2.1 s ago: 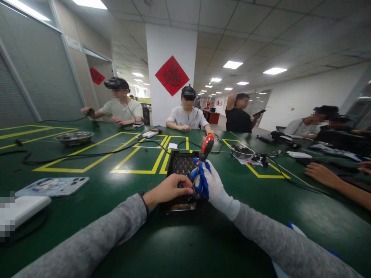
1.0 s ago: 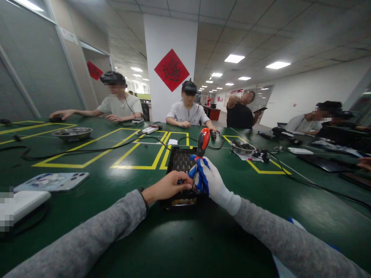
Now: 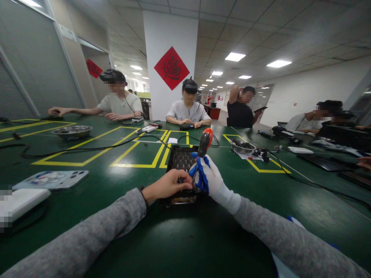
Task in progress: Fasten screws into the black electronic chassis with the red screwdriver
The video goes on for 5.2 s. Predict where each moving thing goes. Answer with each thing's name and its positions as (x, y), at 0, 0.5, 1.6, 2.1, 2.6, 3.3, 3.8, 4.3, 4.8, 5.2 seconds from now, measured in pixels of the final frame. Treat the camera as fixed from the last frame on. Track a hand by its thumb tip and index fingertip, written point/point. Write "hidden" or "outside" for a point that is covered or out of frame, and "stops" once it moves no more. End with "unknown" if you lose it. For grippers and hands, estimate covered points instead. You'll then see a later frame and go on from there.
red and black screwdriver: (202, 150) (202, 150) (202, 150) (203, 150) (203, 150) (203, 157) (211, 156) stops
left hand: (193, 187)/(191, 188) (193, 186)/(191, 188) (194, 186)/(191, 186) (193, 187)/(191, 187) (192, 185)/(192, 188) (182, 166)/(171, 174) (179, 174)/(180, 171) (185, 175)/(185, 172) stops
right hand: (201, 159)/(195, 156) (201, 159)/(195, 157) (202, 159)/(197, 157) (202, 159)/(197, 156) (203, 159)/(197, 155) (195, 163)/(195, 157) (205, 159)/(204, 154) stops

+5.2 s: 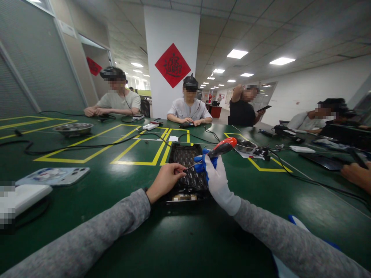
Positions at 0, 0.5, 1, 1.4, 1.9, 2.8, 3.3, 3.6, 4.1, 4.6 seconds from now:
red and black screwdriver: (214, 152) (208, 159) (200, 162) (204, 160) (199, 165) (218, 149) (211, 150) (209, 151) stops
left hand: (186, 174)/(187, 171) (186, 173)/(187, 171) (185, 174)/(186, 174) (186, 174)/(186, 172) (185, 172)/(186, 171) (183, 172)/(184, 169) (184, 171)/(184, 173) (190, 169)/(189, 182) (192, 175)/(194, 190) (193, 175)/(195, 192)
right hand: (208, 157)/(207, 150) (198, 167)/(197, 157) (192, 172)/(189, 160) (196, 169)/(193, 160) (191, 173)/(190, 159) (210, 156)/(209, 147) (208, 159)/(203, 158) (206, 160)/(202, 160) stops

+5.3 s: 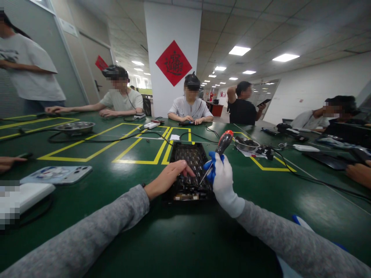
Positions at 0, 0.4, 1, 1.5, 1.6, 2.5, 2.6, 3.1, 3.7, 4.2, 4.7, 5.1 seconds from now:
red and black screwdriver: (219, 152) (220, 159) (211, 150) (214, 154) (214, 154) (214, 150) (213, 149) (208, 147) (208, 147) (207, 147) (209, 145) (210, 145)
left hand: (186, 162)/(193, 176) (188, 165)/(178, 176) (193, 167)/(194, 178) (195, 172)/(197, 189) (194, 170)/(196, 188) (197, 182)/(195, 181) (197, 182)/(194, 182) (196, 183)/(195, 184) (197, 182)/(197, 183) (197, 183)/(196, 184) (197, 182)/(195, 182) (197, 180)/(196, 181)
right hand: (218, 155)/(212, 156) (223, 155)/(216, 158) (208, 157)/(205, 157) (213, 155)/(209, 157) (213, 155)/(209, 158) (211, 155)/(208, 155) (209, 153)/(207, 153) (208, 153)/(201, 151) stops

